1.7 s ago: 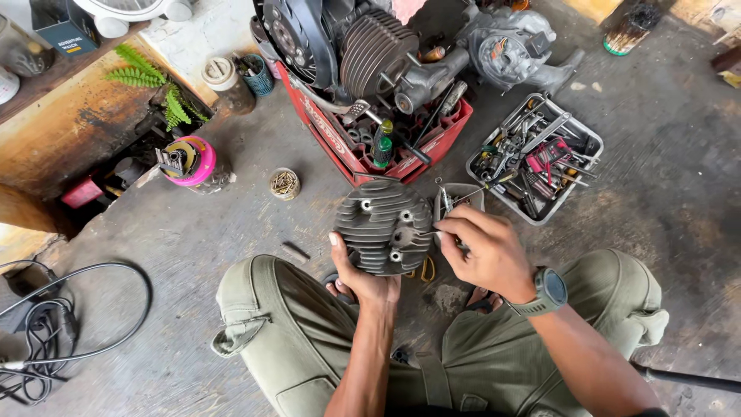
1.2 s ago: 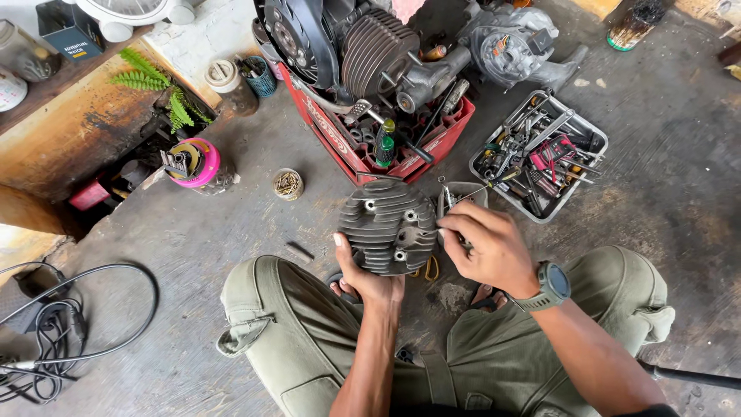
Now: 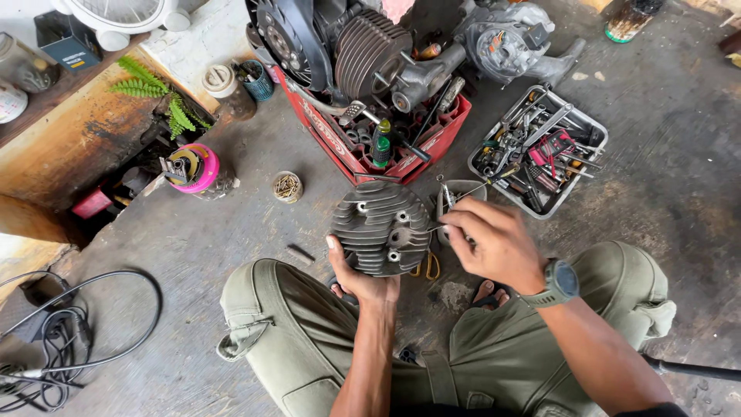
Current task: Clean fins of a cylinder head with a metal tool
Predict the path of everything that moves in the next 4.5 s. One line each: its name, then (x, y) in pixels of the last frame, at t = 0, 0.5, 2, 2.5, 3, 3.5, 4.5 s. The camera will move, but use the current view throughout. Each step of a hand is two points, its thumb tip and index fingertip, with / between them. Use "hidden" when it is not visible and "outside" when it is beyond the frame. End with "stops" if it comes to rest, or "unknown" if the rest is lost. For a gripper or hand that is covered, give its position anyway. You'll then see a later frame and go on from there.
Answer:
thin flat metal scraping tool: (438, 227) (444, 221) (442, 218) (442, 216) (439, 224) (440, 228) (458, 223)
left hand: (326, 236)/(345, 216) (328, 236)/(345, 214) (346, 237)/(356, 214) (337, 239)/(351, 216) stops
right hand: (450, 224)/(443, 227) (462, 217)/(454, 221) (453, 219)/(448, 222) (458, 213)/(453, 215) (451, 221)/(442, 225) (455, 222)/(446, 224) (461, 222)/(462, 224)

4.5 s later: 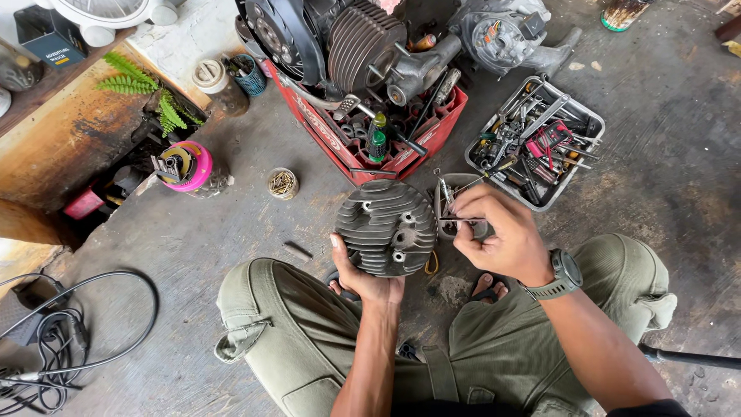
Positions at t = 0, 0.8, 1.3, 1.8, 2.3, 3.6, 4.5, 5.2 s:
thin flat metal scraping tool: (456, 219) (434, 229) (438, 233) (441, 227) (475, 194) (444, 220) (437, 222) (438, 219)
left hand: (331, 237)/(351, 213) (334, 241)/(347, 224) (344, 244)/(351, 224) (344, 237)/(349, 221) (328, 238)/(336, 213) (330, 238)/(347, 213) (337, 236)/(349, 217) (341, 238)/(349, 218)
right hand: (459, 218)/(460, 221) (443, 222)/(437, 221) (452, 225)/(448, 230) (451, 216)/(454, 226) (480, 192)/(473, 192) (449, 218)/(444, 218) (447, 219)/(439, 220) (451, 217)/(438, 219)

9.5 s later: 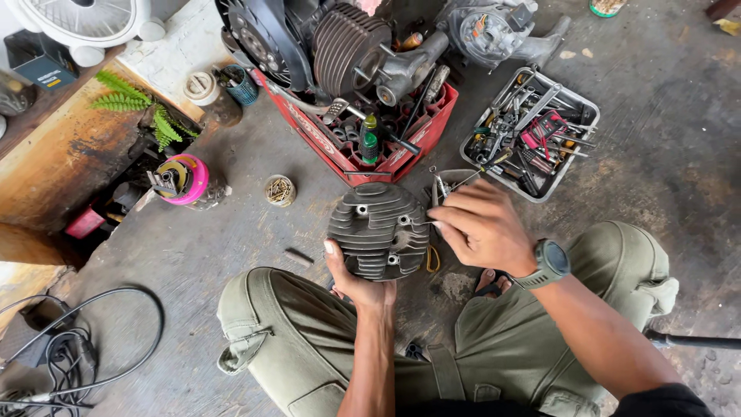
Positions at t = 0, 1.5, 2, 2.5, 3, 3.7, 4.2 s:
round finned cylinder head: (379, 232) (385, 231) (386, 231) (382, 231) (380, 231) (363, 234) (375, 233)
thin flat metal scraping tool: (426, 221) (433, 217) (431, 214) (432, 214) (431, 211) (453, 192) (434, 210)
left hand: (328, 238)/(337, 211) (334, 240)/(346, 215) (333, 236)/(347, 215) (338, 233)/(341, 219) (341, 239)/(333, 219) (315, 248)/(319, 218) (321, 241)/(334, 213)
right hand: (437, 219)/(430, 223) (443, 216)/(436, 219) (445, 211)/(437, 213) (450, 215)/(432, 212) (445, 209)/(427, 208) (463, 194)/(453, 194) (450, 213)/(441, 213)

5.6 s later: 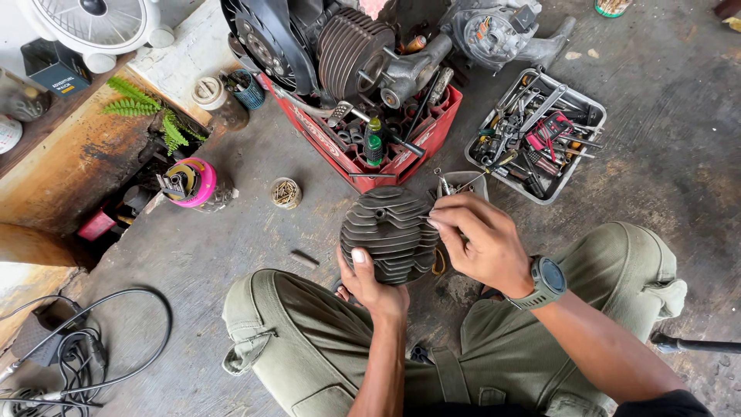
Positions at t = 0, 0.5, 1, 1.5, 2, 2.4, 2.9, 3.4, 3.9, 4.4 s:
left hand: (360, 247)/(351, 226) (362, 248)/(351, 231) (361, 247)/(348, 228) (363, 247)/(349, 225) (367, 249)/(356, 228) (362, 249)/(354, 225) (357, 248)/(347, 220) (363, 245)/(350, 219) (339, 245)/(342, 220) (337, 246)/(345, 218)
right hand: (440, 220)/(429, 222) (444, 217)/(429, 218) (441, 216)/(435, 225) (443, 221)/(450, 231) (436, 223)/(438, 239) (452, 217)/(459, 240) (446, 218)/(450, 235) (447, 218)/(451, 239) (453, 211)/(461, 227) (447, 217)/(443, 219)

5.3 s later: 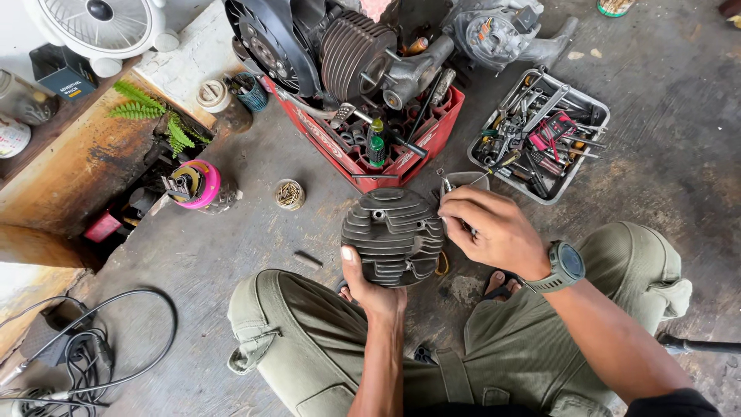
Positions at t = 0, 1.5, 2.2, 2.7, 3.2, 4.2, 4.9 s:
round finned cylinder head: (393, 236) (392, 237) (381, 236) (385, 234) (375, 228) (393, 240) (396, 238)
thin flat metal scraping tool: (440, 220) (440, 214) (437, 211) (444, 205) (461, 186) (441, 222) (445, 221)
left hand: (347, 241)/(355, 220) (344, 242)/(352, 216) (331, 243)/(340, 217) (343, 242)/(348, 215) (334, 234)/(334, 210) (342, 245)/(354, 219) (347, 242)/(358, 218)
right hand: (449, 213)/(439, 220) (450, 208)/(442, 212) (451, 207)/(445, 207) (464, 201)/(452, 201) (472, 188)/(467, 184) (459, 221)/(443, 223) (464, 215)/(442, 219)

